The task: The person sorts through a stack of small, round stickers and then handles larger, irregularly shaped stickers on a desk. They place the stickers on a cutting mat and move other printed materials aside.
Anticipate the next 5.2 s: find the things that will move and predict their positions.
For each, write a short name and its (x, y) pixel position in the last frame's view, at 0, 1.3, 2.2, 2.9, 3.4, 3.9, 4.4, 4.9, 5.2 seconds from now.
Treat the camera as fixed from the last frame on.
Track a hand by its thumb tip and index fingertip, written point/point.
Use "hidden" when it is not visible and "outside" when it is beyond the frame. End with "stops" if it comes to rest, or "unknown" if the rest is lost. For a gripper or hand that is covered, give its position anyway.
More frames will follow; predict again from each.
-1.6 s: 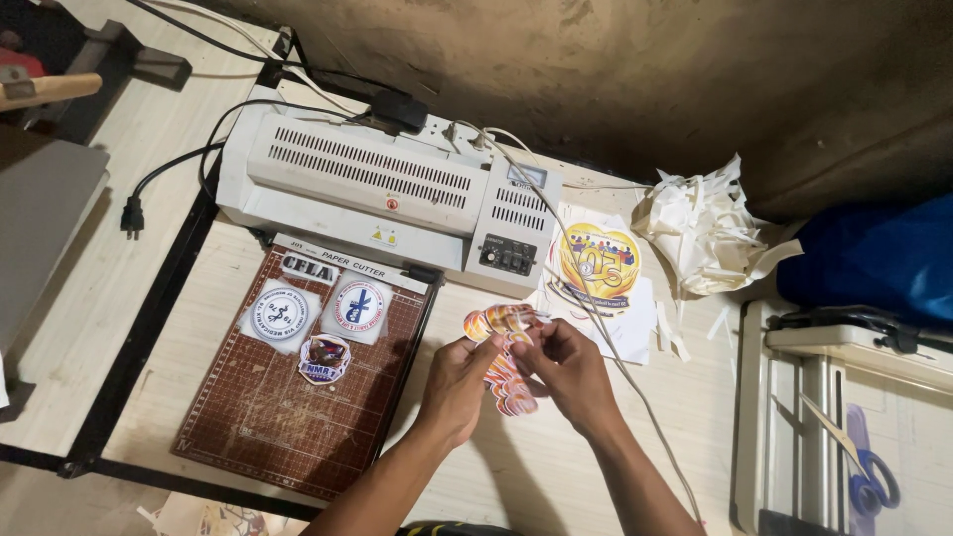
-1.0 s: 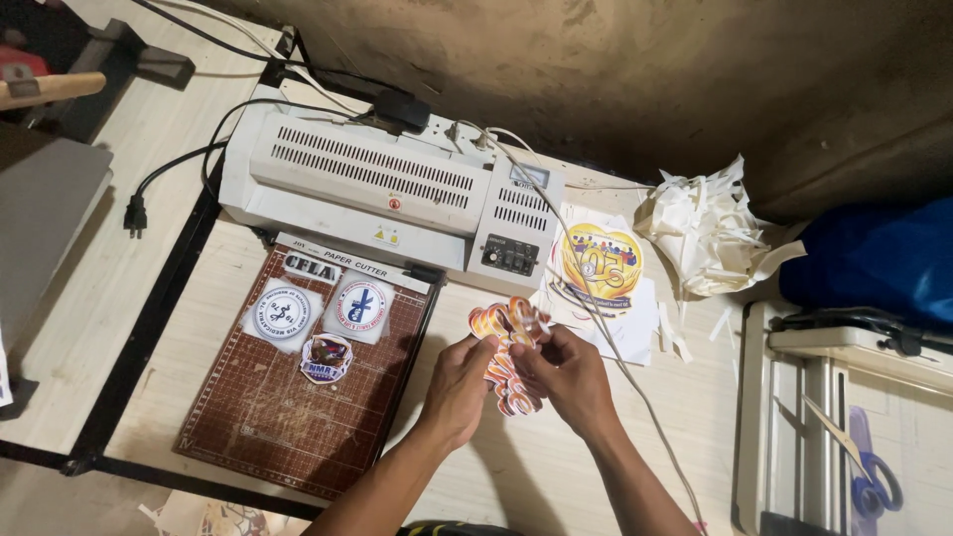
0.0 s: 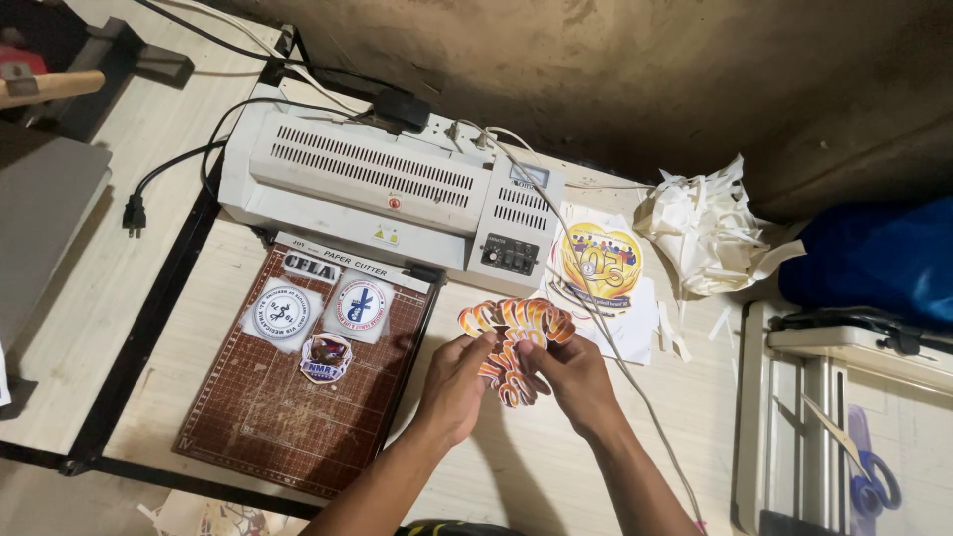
stack of orange Eagle stickers: (514, 342) (508, 350) (494, 357) (475, 366) (483, 381) (487, 383) (487, 373) (466, 372) (456, 374)
left hand: (489, 337)/(504, 340) (479, 328)/(517, 321) (496, 345)/(499, 323) (412, 313)/(465, 299) (436, 324)/(483, 319) (449, 325)/(496, 330) (453, 327)/(464, 312) (426, 330)/(446, 317) (426, 334)/(446, 324)
right hand: (525, 344)/(521, 346) (508, 358)/(525, 361) (515, 367)/(502, 361) (516, 367)/(510, 357) (505, 348)/(506, 318) (505, 350)/(501, 346) (539, 358)/(513, 350) (474, 421)/(491, 346) (477, 408)/(484, 357)

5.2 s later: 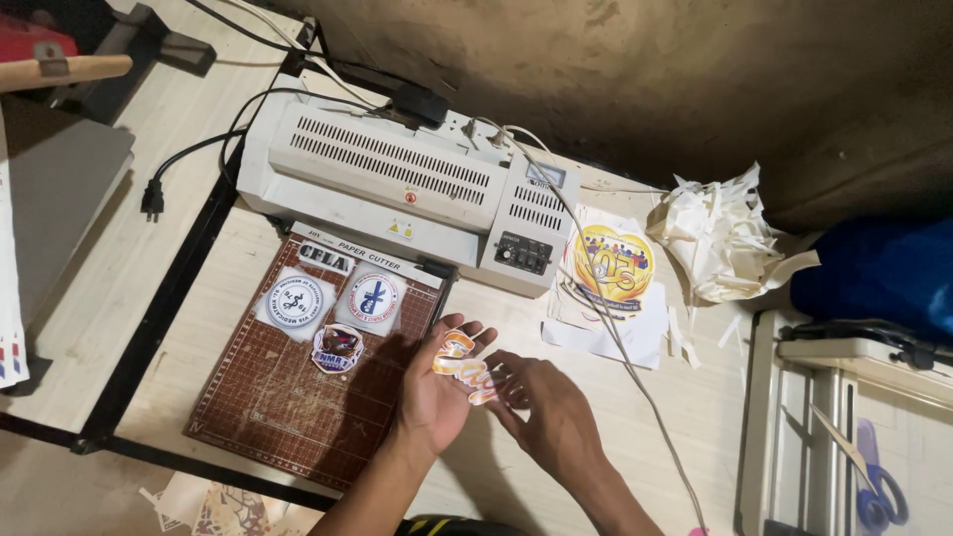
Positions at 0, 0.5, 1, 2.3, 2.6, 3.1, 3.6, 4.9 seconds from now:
stack of orange Eagle stickers: (469, 371) (466, 368) (467, 370) (477, 389) (468, 378) (333, 317) (307, 258) (323, 276)
left hand: (440, 330)/(460, 321) (448, 332)/(463, 316) (432, 328)/(453, 317) (452, 367)/(466, 359) (434, 364)/(444, 347) (294, 305)/(309, 300) (273, 242)/(269, 229) (539, 383)/(539, 367)
right hand: (488, 405)/(498, 355) (491, 404)/(489, 384) (481, 416)/(512, 350) (515, 376)/(508, 372) (499, 367)/(495, 359) (424, 362)/(419, 341) (489, 384)/(481, 381) (601, 325)/(599, 320)

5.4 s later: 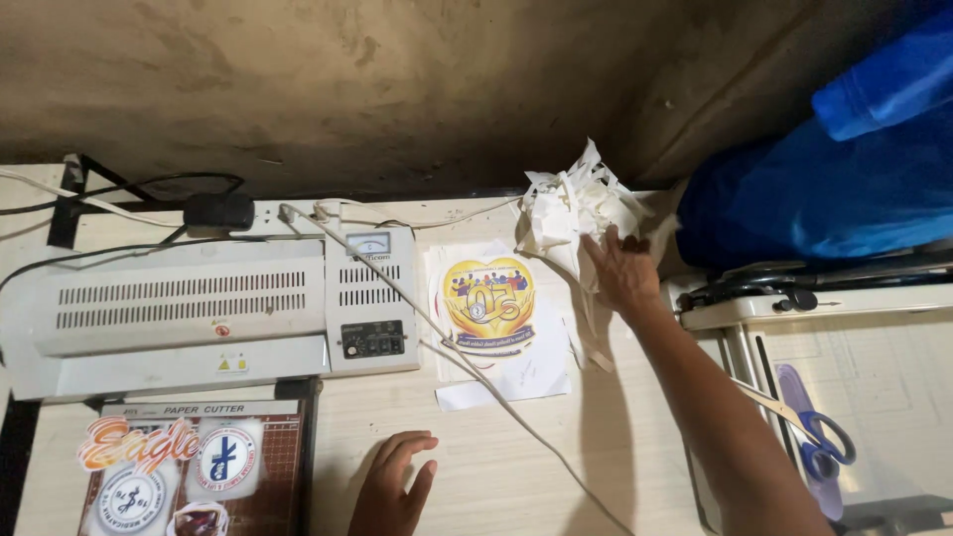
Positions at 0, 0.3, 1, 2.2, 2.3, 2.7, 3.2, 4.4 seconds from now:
pile of white paper scraps: (578, 216) (593, 237) (594, 231) (600, 246) (600, 253) (617, 283) stops
stack of large yellow heart stickers: (488, 304) (488, 304) (488, 304) (488, 304) (488, 304) (488, 304) (488, 304) (476, 325)
left hand: (433, 460)/(434, 440) (500, 430)/(500, 397) (593, 251)/(582, 248) (566, 296)/(563, 290) (542, 370)/(537, 364) (501, 484)/(499, 479) (493, 480)/(493, 476) (488, 482)/(489, 479)
right hand: (602, 302)/(587, 236) (618, 298)/(609, 271) (598, 242)/(608, 205) (624, 216)/(635, 207) (624, 217)/(637, 192) (506, 308)/(530, 279) (502, 320)/(527, 283) (500, 322)/(506, 273)

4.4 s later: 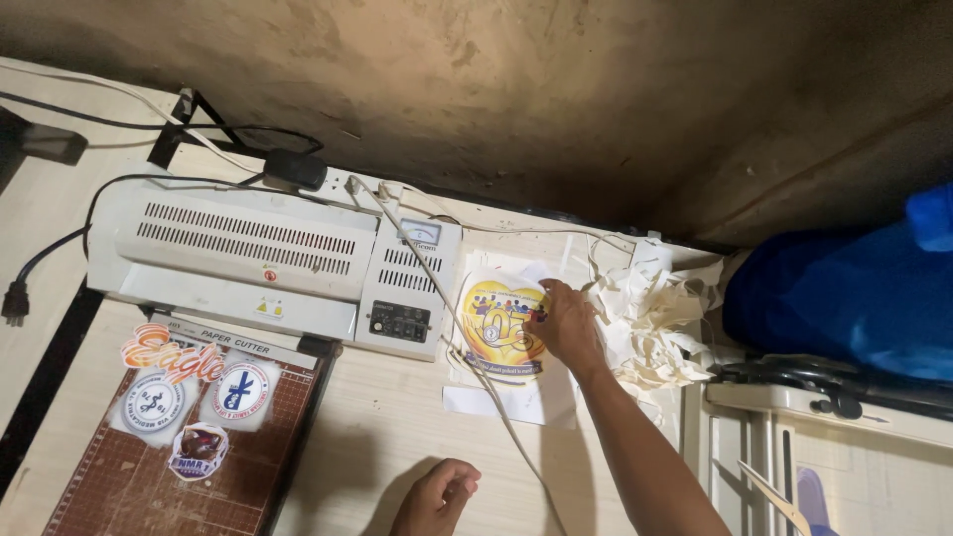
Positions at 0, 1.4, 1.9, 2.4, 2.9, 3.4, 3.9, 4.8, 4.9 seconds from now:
stack of large yellow heart stickers: (502, 326) (534, 312) (491, 523) (446, 504) (431, 506) (428, 501) (452, 488) (449, 505) (452, 501)
left hand: (472, 481)/(474, 479) (462, 473)/(462, 474) (449, 517)/(456, 497) (399, 526)/(406, 497) (383, 505)/(391, 482) (363, 517)/(387, 487) (337, 509)/(360, 482) (346, 506)/(376, 475) (343, 505)/(374, 473)
right hand: (526, 329)/(544, 283) (552, 324)/(563, 309) outside/(525, 506) (490, 534)/(492, 504) (466, 518)/(469, 500) (479, 508)/(488, 504) (567, 494)/(551, 481) (499, 507)/(500, 490) (513, 503)/(511, 490)

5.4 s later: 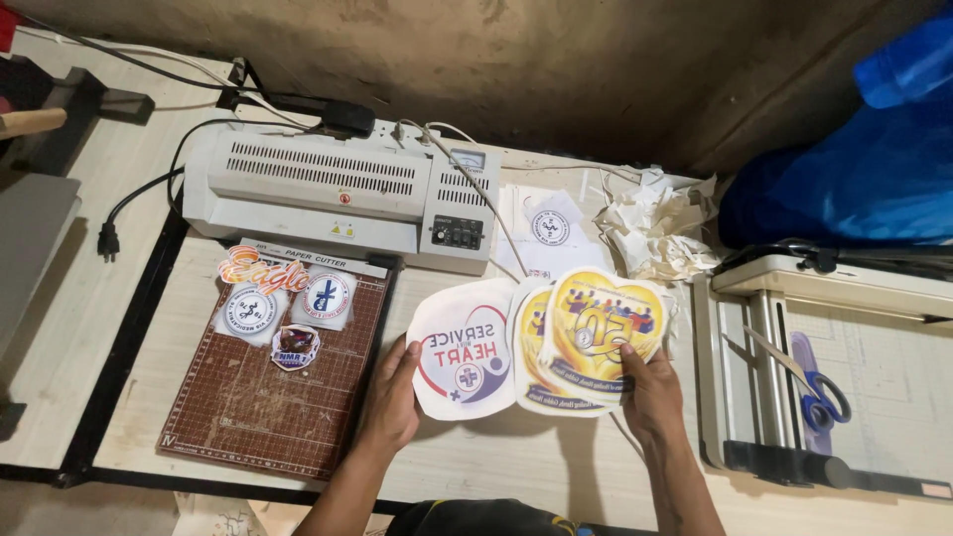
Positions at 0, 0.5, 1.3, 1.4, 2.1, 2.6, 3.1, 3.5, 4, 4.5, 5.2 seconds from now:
stack of large yellow heart stickers: (548, 345) (508, 366) (622, 374) (638, 381) (624, 357) stops
white sheet with cut-out notch: (566, 261) (566, 261) (566, 261) (566, 261) (573, 272) (598, 244) (671, 372) (684, 391) (647, 366) stops
white rectangular paper: hidden hidden hidden hidden hidden hidden (583, 260) (583, 260) (583, 260) (582, 248) (524, 316)
left hand: (414, 345)/(431, 330) (475, 387)/(475, 366) (495, 410)/(503, 400) (491, 407)/(500, 400) (465, 383)/(470, 381) (470, 379)/(476, 376) (499, 385)/(505, 386) (496, 383)/(504, 385) (494, 382)/(502, 382) (471, 374)/(477, 375) (501, 346)/(502, 336)
right hand: (627, 346)/(629, 326) (544, 371)/(543, 368) (652, 392)/(646, 381) (665, 400)/(661, 390) (588, 317)/(582, 296) (635, 264)/(620, 248) (691, 440)/(685, 416) (742, 421)/(753, 415) (614, 332)/(623, 314) (581, 283)/(589, 282) (572, 331)/(562, 329)

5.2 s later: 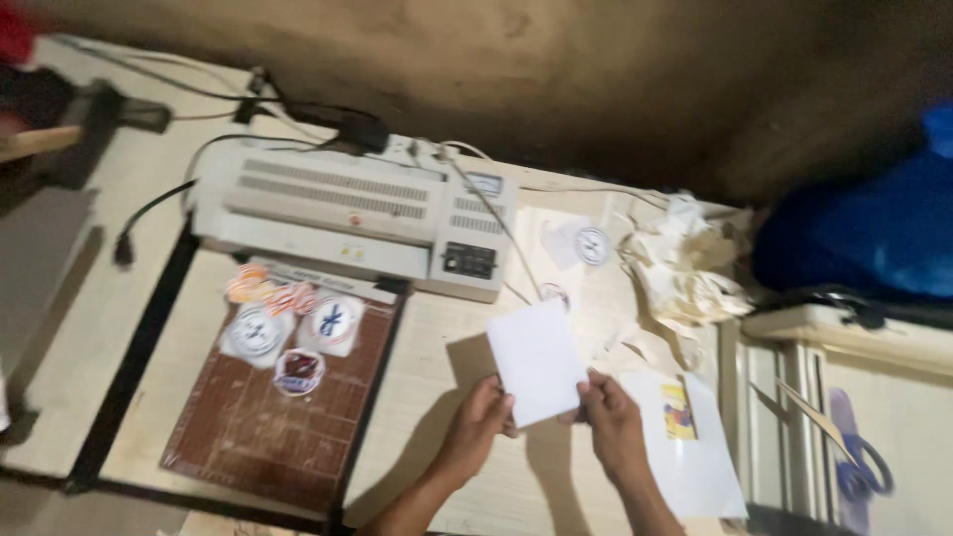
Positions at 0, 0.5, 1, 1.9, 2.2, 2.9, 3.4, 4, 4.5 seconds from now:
white rectangular paper: (536, 362) (457, 339) (388, 203) (396, 203) stops
round blue-and-white logo sticker: (591, 246) (591, 246) (591, 246) (578, 238) (492, 315) (279, 345) (257, 326) (286, 314) (286, 314)
small translucent white paper piece: (563, 243) (563, 243) (563, 243) (563, 243) (563, 243) (563, 243) (563, 243) (563, 243) (586, 245)
left hand: (510, 395)/(512, 381) (419, 372)/(419, 358) (355, 224)/(348, 208) (494, 367)/(497, 360) (497, 347)/(499, 330) (275, 351)/(265, 338) (267, 330)/(246, 310) (526, 369)/(531, 365) (510, 356)/(515, 353)
right hand: (587, 382)/(577, 377) (490, 389)/(490, 379) (548, 367)/(544, 365) (593, 256)/(597, 256) (509, 347)/(510, 335) (458, 388)/(458, 383) (479, 380)/(479, 376) (576, 261)/(613, 229) (591, 259)/(603, 255)

